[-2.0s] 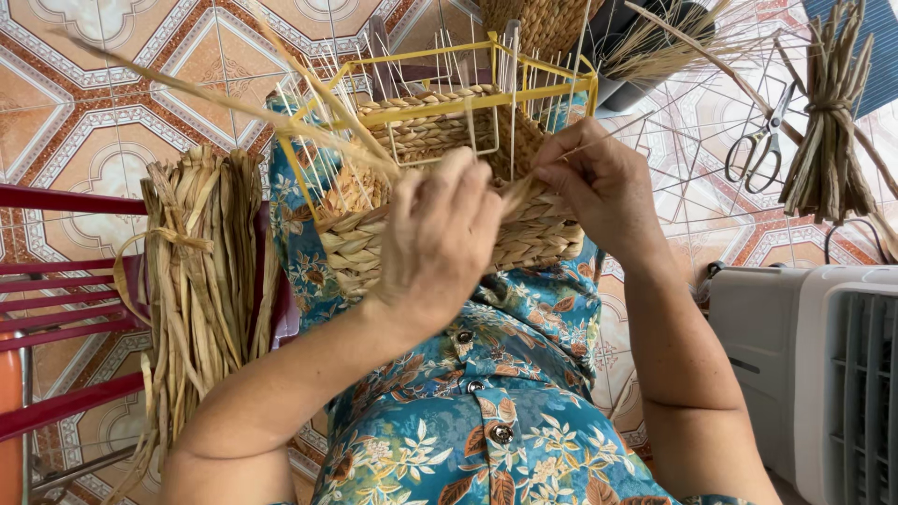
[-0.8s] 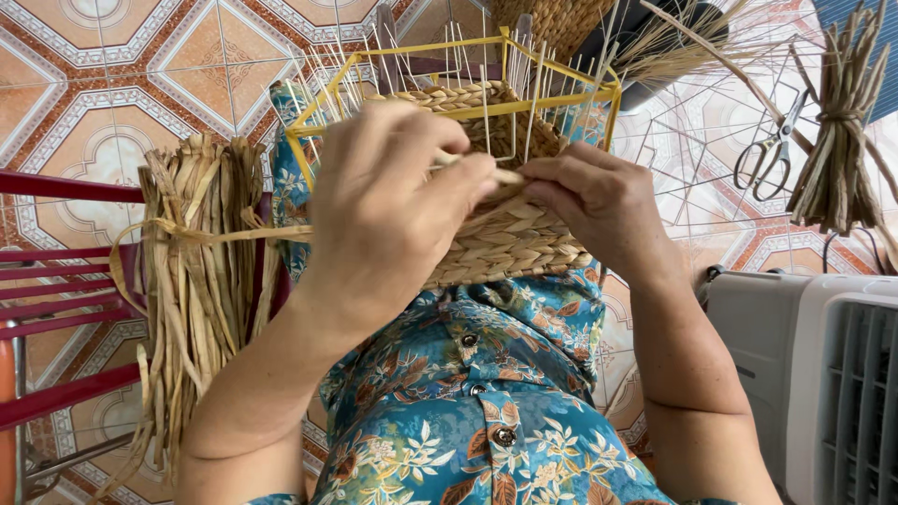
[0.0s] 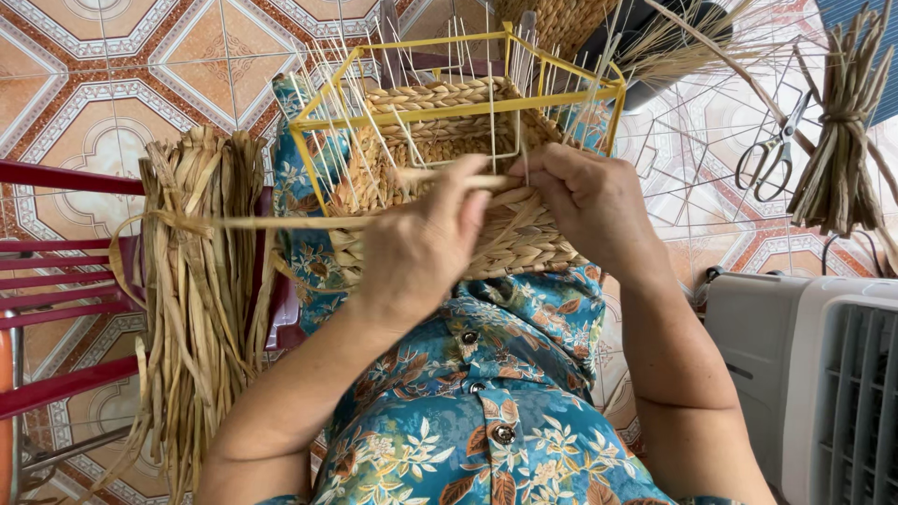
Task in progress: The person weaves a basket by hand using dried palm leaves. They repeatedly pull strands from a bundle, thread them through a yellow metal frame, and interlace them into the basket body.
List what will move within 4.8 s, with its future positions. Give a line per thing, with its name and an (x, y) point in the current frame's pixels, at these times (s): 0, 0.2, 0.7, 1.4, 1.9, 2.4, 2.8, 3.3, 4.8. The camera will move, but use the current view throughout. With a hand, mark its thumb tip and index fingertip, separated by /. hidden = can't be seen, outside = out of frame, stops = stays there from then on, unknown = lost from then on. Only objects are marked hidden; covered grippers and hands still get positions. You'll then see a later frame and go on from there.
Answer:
dried palm leaf weaving strands: (344, 222) (453, 210) (337, 252) (404, 131) (376, 187) (420, 197) (357, 247) (316, 237) (476, 233)
left hand: (486, 202)/(481, 186) (436, 214)/(430, 196) (454, 217)/(457, 206) (498, 193)/(489, 198) (510, 248)/(498, 198) (456, 245)/(462, 230) (261, 305)/(244, 260) (471, 222)/(468, 196) (465, 191)/(462, 190)
right hand: (535, 174)/(527, 168) (536, 173)/(541, 165) (531, 201)/(524, 172) (520, 183)/(524, 166) (503, 190)/(503, 182) (506, 181)/(511, 177) (506, 176)/(515, 173) (509, 210)/(500, 184) (527, 209)/(508, 191)

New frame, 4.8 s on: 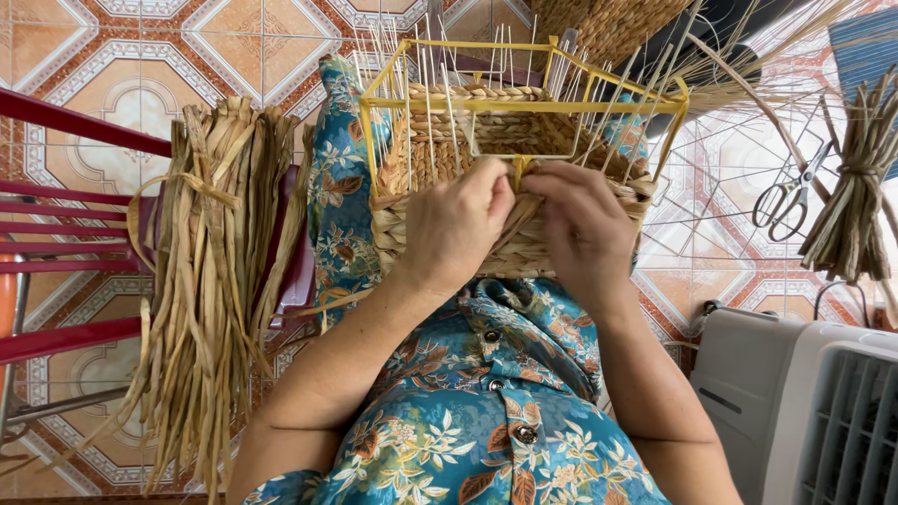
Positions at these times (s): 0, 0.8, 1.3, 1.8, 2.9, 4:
woven basket with yellow metal frame: (512, 157) (502, 185) (506, 177) (501, 184) (506, 155) (513, 150)
dried palm leaf weaving strands: (508, 222) (434, 278) (434, 278) (434, 278) (336, 270) (354, 266)
left hand: (505, 179)/(501, 178) (213, 185)/(215, 173) (67, 140)/(78, 138) (113, 197)/(110, 182) (497, 201)/(496, 186) (504, 182)/(497, 176)
right hand: (565, 203)/(550, 182) (658, 198)/(640, 195) (650, 192)/(633, 193) (626, 212)/(611, 209) (525, 187)/(533, 180) (530, 177)/(536, 172)

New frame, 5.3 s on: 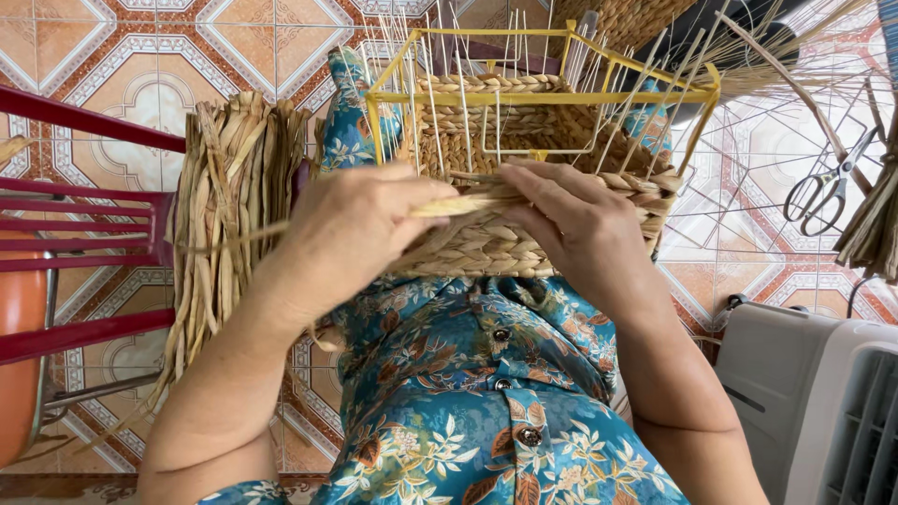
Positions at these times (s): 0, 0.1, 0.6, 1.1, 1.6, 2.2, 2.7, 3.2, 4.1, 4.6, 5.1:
long dried palm leaf strand: (456, 205) (441, 201) (418, 108) (367, 197) (352, 180) (340, 212) (430, 185) (407, 180) (428, 204) (423, 225) (278, 132)
left hand: (442, 215)/(452, 199) (435, 213)/(445, 184) (499, 225)/(482, 187) (507, 191)/(504, 182) (500, 229)/(489, 194) (484, 239)/(482, 191) (407, 187)/(396, 176) (486, 179)/(470, 174) (420, 212)/(387, 197) (402, 257)/(389, 247) (371, 187)/(397, 200)
right hand: (515, 209)/(514, 169) (503, 202)/(500, 169) (520, 183)/(520, 165) (532, 184)/(521, 168) (511, 185)/(497, 169) (517, 172)/(525, 161) (476, 194)/(481, 175) (510, 172)/(514, 161) (481, 178)/(493, 171) (472, 227)/(461, 184) (464, 188)/(469, 174)

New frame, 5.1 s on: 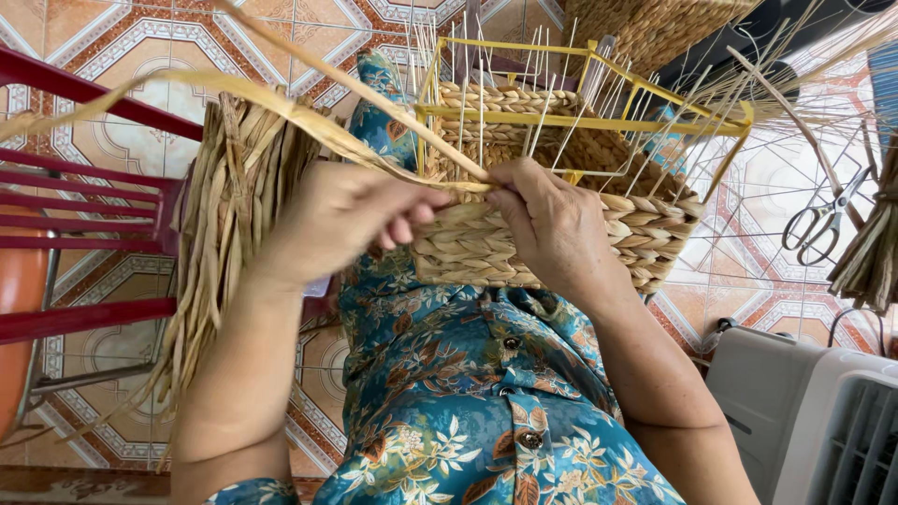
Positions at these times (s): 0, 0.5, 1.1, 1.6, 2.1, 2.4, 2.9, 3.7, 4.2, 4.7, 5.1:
woven basket with yellow metal frame: (564, 168) (566, 170) (553, 171) (549, 171) (545, 171) (552, 169) (553, 169) (556, 175) (556, 184) (551, 180) (547, 172)
long dried palm leaf strand: (316, 123) (383, 152) (425, 199) (330, 203) (309, 163) (378, 174) (407, 217) (325, 141) (397, 106) (418, 91) (408, 143)
left hand: (406, 184)/(428, 198) (479, 219)/(494, 214) (390, 202)/(385, 179) (405, 223)/(414, 200) (437, 204)/(436, 182) (461, 172)/(464, 169) (388, 207)/(371, 195) (335, 257)/(305, 223) (402, 200)/(412, 173) (412, 171)/(427, 160) (384, 186)/(384, 168)
right hand: (493, 191)/(498, 178) (486, 185)/(490, 172) (478, 183)/(491, 174) (475, 212)/(472, 181) (462, 183)/(463, 174) (479, 173)/(476, 161) (462, 179)/(464, 168) (432, 194)/(439, 180) (447, 179)/(454, 168) (427, 206)/(423, 186) (669, 195)/(648, 189)

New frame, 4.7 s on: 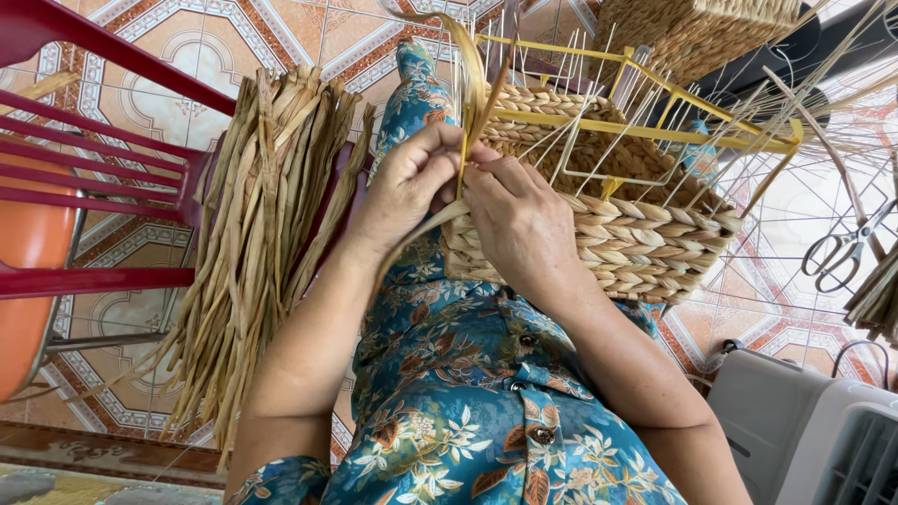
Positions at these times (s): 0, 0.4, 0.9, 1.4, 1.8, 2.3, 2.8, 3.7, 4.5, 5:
woven basket with yellow metal frame: (598, 175) (595, 167) (602, 167) (587, 171) (595, 176) (642, 171) (589, 129) (536, 126) stops
long dried palm leaf strand: (470, 77) (452, 130) (357, 163) (367, 165) (456, 186) (479, 151) (673, 218) (629, 207) (672, 194) (641, 158)
left hand: (452, 158)/(469, 148) (425, 171)/(426, 153) (188, 141)/(218, 140) (445, 253)/(412, 177) (453, 185)/(451, 178) (445, 127)/(455, 129) (419, 74)/(405, 37) (601, 151)/(613, 151) (711, 153)/(690, 155) (635, 153)/(659, 103)
right hand: (470, 193)/(468, 172) (716, 200)/(695, 192) (664, 206)/(656, 193) (485, 179)/(480, 159) (496, 181)/(486, 172) (547, 146)/(556, 147) (793, 185)/(823, 193) (689, 169)/(697, 160) (702, 157)/(704, 156) (677, 169)/(674, 167)

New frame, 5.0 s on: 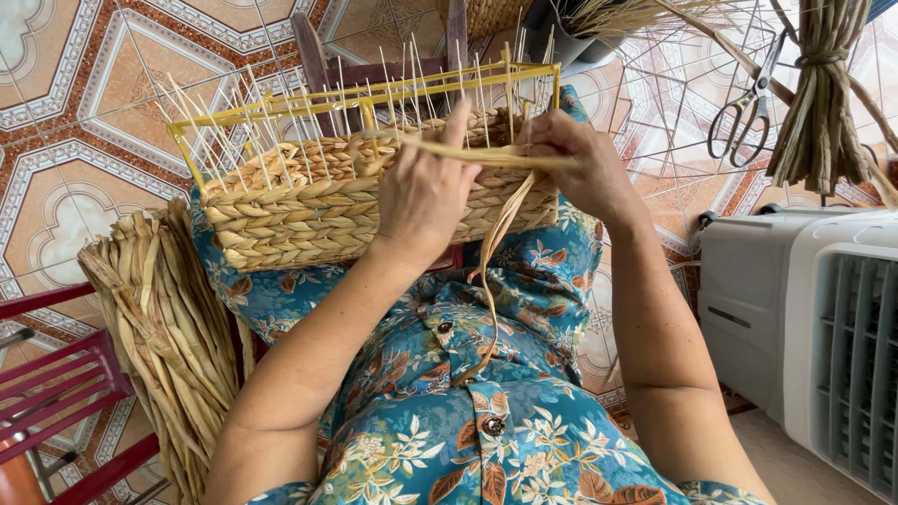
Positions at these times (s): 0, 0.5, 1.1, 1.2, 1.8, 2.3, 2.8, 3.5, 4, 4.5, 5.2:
woven basket with yellow metal frame: (379, 171) (376, 172) (378, 174) (378, 173) (378, 172) (377, 170) (375, 168) (377, 172) (381, 176) (386, 173) (411, 181)
long dried palm leaf strand: (491, 157) (492, 165) (499, 144) (487, 104) (401, 186) (496, 166) (431, 191) (464, 84) (453, 163) (348, 187) (370, 211)
left hand: (479, 159)/(469, 108) (507, 210)/(461, 189) (491, 151)/(478, 142) (516, 177)/(491, 160) (504, 164)/(502, 139) (478, 187)/(471, 164) (359, 214)/(380, 218) (483, 114)/(490, 115) (449, 165)/(432, 144) (203, 242)/(185, 216) (292, 274)/(263, 256)
right hand: (535, 145)/(532, 145) (535, 136)/(537, 123) (513, 146)/(512, 137) (515, 141)/(520, 135) (520, 148)/(516, 145) (527, 127)/(529, 120) (505, 167)/(491, 139) (504, 140)/(506, 132) (497, 150)/(490, 144) (578, 114)/(575, 107) (587, 166)/(580, 145)

